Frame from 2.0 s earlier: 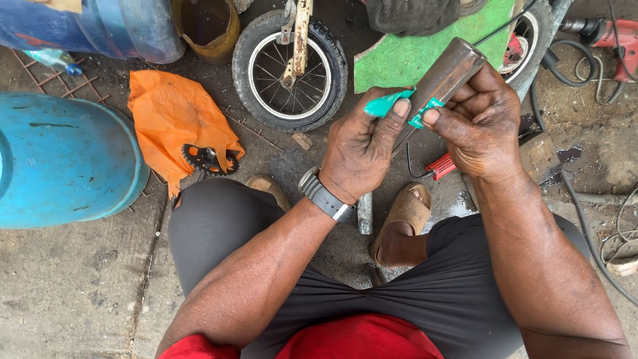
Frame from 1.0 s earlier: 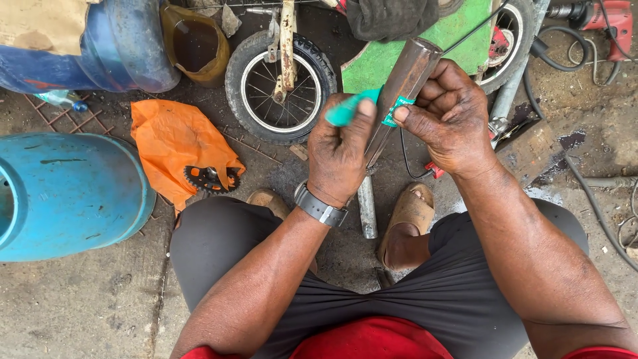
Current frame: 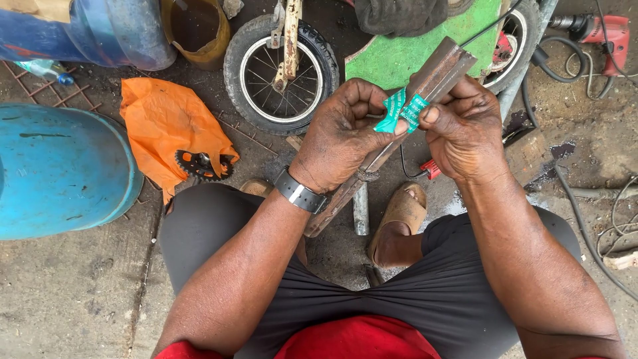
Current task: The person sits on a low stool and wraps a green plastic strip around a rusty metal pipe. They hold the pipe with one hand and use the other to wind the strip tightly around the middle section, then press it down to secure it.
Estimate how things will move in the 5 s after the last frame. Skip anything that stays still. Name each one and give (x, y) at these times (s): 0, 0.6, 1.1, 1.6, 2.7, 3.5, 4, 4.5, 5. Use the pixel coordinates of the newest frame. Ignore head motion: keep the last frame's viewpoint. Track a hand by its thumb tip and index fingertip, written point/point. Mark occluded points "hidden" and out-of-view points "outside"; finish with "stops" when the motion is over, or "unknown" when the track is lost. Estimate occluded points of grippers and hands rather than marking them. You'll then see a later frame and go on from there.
rusty metal pipe: (384, 148) (383, 147) (386, 118) (383, 111) (379, 118) (375, 149) (373, 150) (375, 126) (369, 124)
left hand: (403, 130)/(385, 110) (407, 127)/(388, 108) (397, 123)/(385, 76) (381, 119)/(386, 88) (395, 124)/(379, 93) (380, 108)/(383, 90) (400, 121)/(392, 94) (407, 125)/(402, 100) (404, 129)/(398, 95)
right hand: (422, 113)/(421, 80) (431, 106)/(430, 70) (424, 105)/(440, 78) (395, 128)/(407, 136) (415, 112)/(425, 118) (408, 106)/(420, 113) (410, 107)/(421, 112) (416, 115)/(427, 120) (414, 122)/(428, 121)

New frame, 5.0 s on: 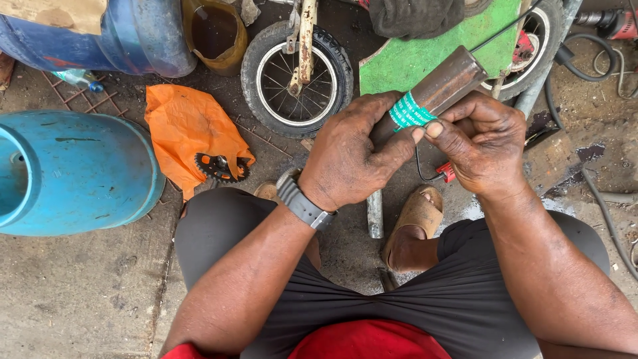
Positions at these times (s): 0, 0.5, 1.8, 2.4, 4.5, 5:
rusty metal pipe: (383, 130) (344, 153) (332, 61) (359, 43) hidden (441, 79)
green plastic strip with white print: (410, 114) (412, 145) (404, 109) (416, 110) hidden (411, 167)
left hand: (417, 135)/(412, 101) (401, 165)/(420, 61) (376, 119)/(353, 115) (418, 123)/(410, 104) (438, 147)/(449, 129) (399, 167)/(433, 151)
right hand: (429, 127)/(444, 126) (456, 178)/(449, 80) (391, 125)/(408, 93) (409, 117)/(421, 95) unknown

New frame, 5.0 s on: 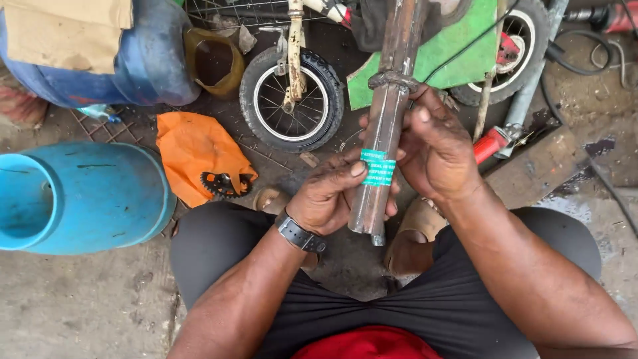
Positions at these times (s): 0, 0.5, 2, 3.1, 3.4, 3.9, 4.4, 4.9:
rusty metal pipe: (393, 85) (398, 83) (358, 123) (423, 91) (413, 83) (418, 80) (377, 107) (294, 76)
green plastic strip with white print: (377, 168) (382, 171) (364, 135) (400, 171) (398, 168) (393, 156) (367, 150) (301, 128)
left hand: (362, 168)/(399, 152) (362, 169)/(405, 154) (350, 140)/(375, 147) (404, 185)/(401, 146) (388, 166)/(405, 139) (374, 145)/(396, 154) (345, 140)/(385, 139) (273, 122)/(329, 111)
right hand: (417, 116)/(394, 95) (410, 115)/(396, 86) (349, 105)/(354, 127) (435, 134)/(387, 74) (424, 126)/(397, 82) (412, 119)/(409, 71) (414, 114)/(411, 59) (431, 72)/(427, 51)

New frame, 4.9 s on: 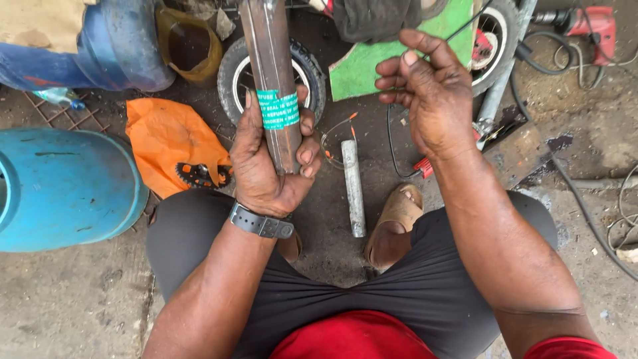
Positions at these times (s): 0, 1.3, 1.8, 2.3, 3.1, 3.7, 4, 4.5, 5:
rusty metal pipe: (270, 55) (274, 36) (280, 39) (294, 42) (299, 41) (297, 37) (284, 41) (278, 44) (286, 45)
green plastic strip with white print: (278, 110) (286, 97) (290, 98) (300, 102) (304, 105) (303, 107) (295, 102) (291, 100) (296, 103)
left hand: (249, 102)/(306, 94) (260, 91)/(311, 87) (266, 91)/(315, 88) (275, 94)/(325, 93) (279, 96)/(329, 95) (276, 96)/(329, 94) (271, 95)/(319, 93) (267, 95)/(313, 91) (273, 96)/(318, 94)
right hand: (406, 58)/(403, 37) (391, 71)/(386, 57) (381, 77)/(376, 67) (376, 80)/(372, 69) (372, 81)/(368, 71) (373, 82)/(370, 72) (372, 84)/(369, 74) (365, 88)/(363, 78) (358, 93)/(354, 83)

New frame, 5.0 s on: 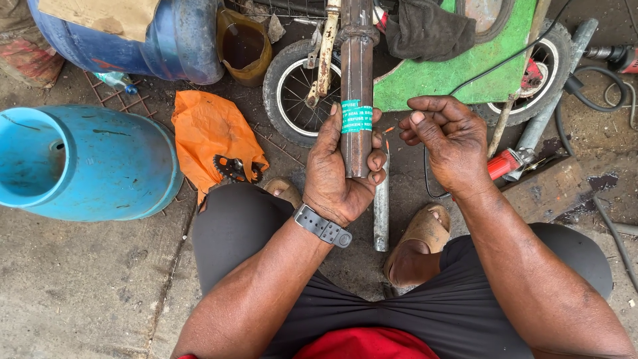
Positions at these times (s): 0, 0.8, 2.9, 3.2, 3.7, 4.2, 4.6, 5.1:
rusty metal pipe: (357, 60) (376, 71) (399, 63) (404, 73) (405, 70) (410, 69) (414, 75) (418, 78)
green plastic strip with white print: (357, 117) (371, 127) (383, 139) (385, 149) (386, 145) (394, 140) (399, 144) (404, 144)
left hand: (335, 108)/(380, 111) (349, 117)/(391, 126) (362, 127)/(407, 138) (362, 133)/(408, 147) (364, 131)/(408, 148) (369, 127)/(416, 139) (373, 129)/(422, 139) (383, 131)/(416, 155)
right hand: (417, 114)/(413, 103) (408, 133)/(407, 91) outside (457, 113)/(431, 101) (417, 163)/(398, 124) (413, 165)/(403, 114) (418, 157)/(413, 117) (425, 151)/(420, 122)

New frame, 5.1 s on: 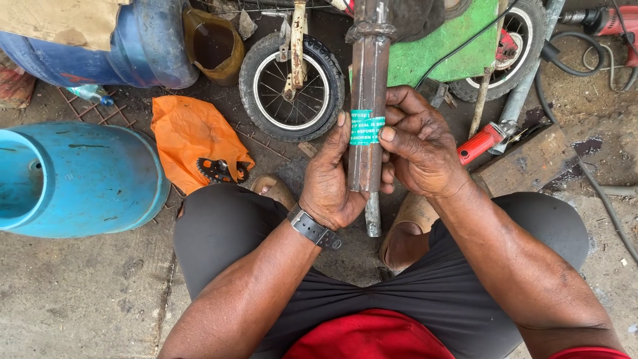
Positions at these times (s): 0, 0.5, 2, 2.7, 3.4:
left hand: (344, 117)/(380, 138) (354, 116)/(343, 105) (362, 132)/(352, 115) (359, 135)/(354, 125) (356, 128)/(356, 129)

